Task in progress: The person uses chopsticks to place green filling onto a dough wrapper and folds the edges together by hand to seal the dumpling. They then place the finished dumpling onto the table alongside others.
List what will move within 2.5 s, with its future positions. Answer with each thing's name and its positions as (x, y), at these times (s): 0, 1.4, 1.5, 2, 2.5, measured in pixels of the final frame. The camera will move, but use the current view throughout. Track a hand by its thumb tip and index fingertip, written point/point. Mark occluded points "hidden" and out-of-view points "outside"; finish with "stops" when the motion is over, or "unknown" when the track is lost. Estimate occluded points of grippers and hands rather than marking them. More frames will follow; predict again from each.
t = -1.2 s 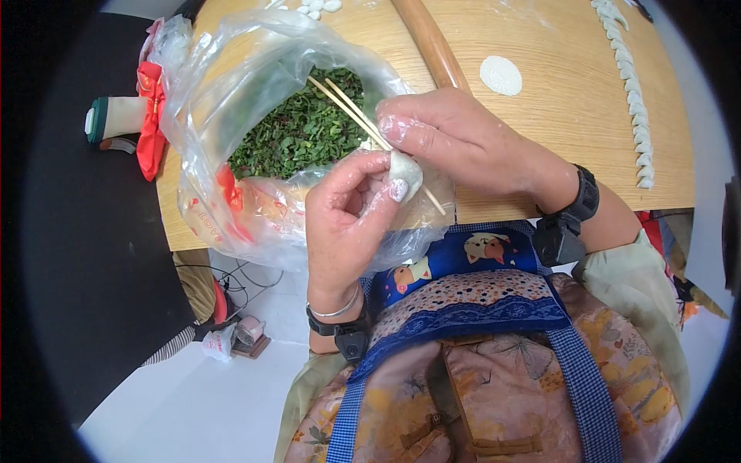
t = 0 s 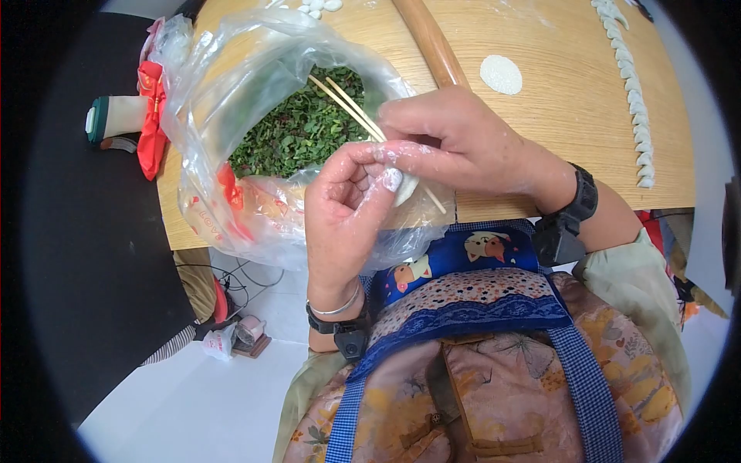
white dough dumpling: (403, 182) (384, 165) (380, 164) (373, 164) (365, 155)
left hand: (396, 177)/(391, 152) (381, 170)/(375, 150) (379, 168)/(375, 150) (376, 165)/(372, 148) (354, 156)/(363, 142)
right hand: (390, 155)/(412, 150) (385, 156)/(395, 149) stops

